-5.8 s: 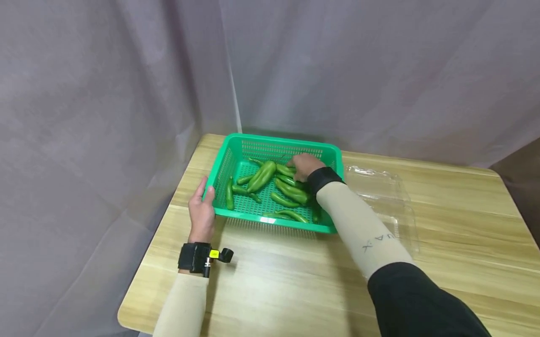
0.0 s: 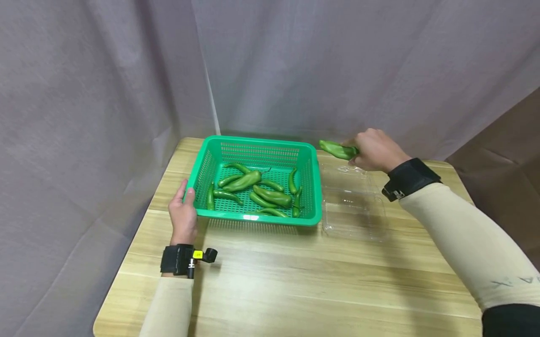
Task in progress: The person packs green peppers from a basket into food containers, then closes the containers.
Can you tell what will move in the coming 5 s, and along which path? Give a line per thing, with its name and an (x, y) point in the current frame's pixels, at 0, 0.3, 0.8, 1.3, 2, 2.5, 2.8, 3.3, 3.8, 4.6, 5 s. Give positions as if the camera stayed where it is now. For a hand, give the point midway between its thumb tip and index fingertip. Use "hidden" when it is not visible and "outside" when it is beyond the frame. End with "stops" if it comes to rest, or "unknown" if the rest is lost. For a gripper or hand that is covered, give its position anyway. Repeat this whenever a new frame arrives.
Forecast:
large green pepper: (340, 151) (346, 152) (355, 158) (358, 167) (356, 179) (354, 186) (354, 191) (352, 194) (349, 197) (346, 200) (344, 203)
right hand: (353, 155) (359, 158) (367, 162) (370, 171) (369, 183) (367, 191) (366, 195) (366, 199) (364, 201) (362, 204) (359, 206)

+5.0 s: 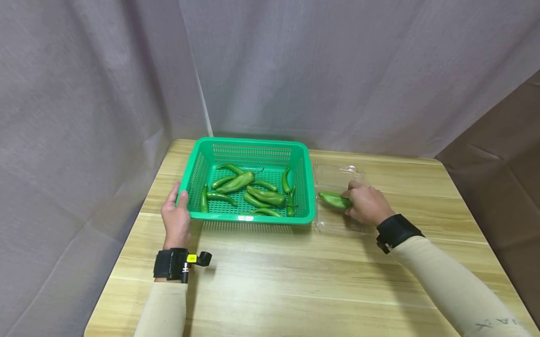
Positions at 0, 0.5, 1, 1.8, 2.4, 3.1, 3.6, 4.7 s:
right hand: (352, 204) (349, 207) (347, 209) (348, 209) (350, 209) (350, 210) (348, 209) (333, 170)

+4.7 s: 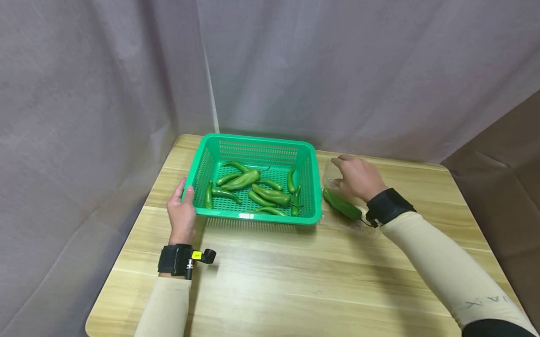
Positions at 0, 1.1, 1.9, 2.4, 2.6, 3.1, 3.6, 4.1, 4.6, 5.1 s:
pair of green peppers: (272, 196) (272, 196) (272, 196) (272, 196) (265, 195) (263, 195) (263, 192) (262, 183) (266, 178) (278, 177)
right hand: (340, 171) (291, 174) (286, 186) (280, 195) (280, 199) (278, 199) (282, 196) (280, 190) (281, 182) (292, 182)

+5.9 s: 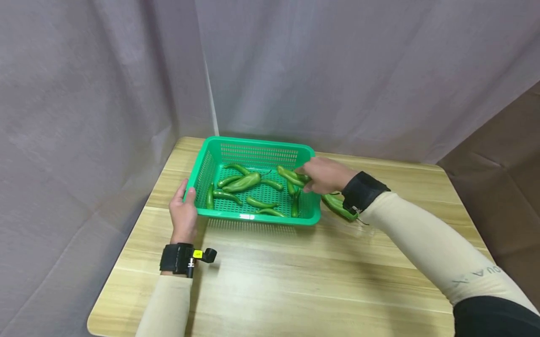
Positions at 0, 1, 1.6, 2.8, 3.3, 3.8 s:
pair of green peppers: (295, 177) (320, 176) (332, 180) (340, 190) (340, 196) (338, 199)
right hand: (308, 182) (334, 185) (348, 191) (352, 201) (354, 206) (351, 209)

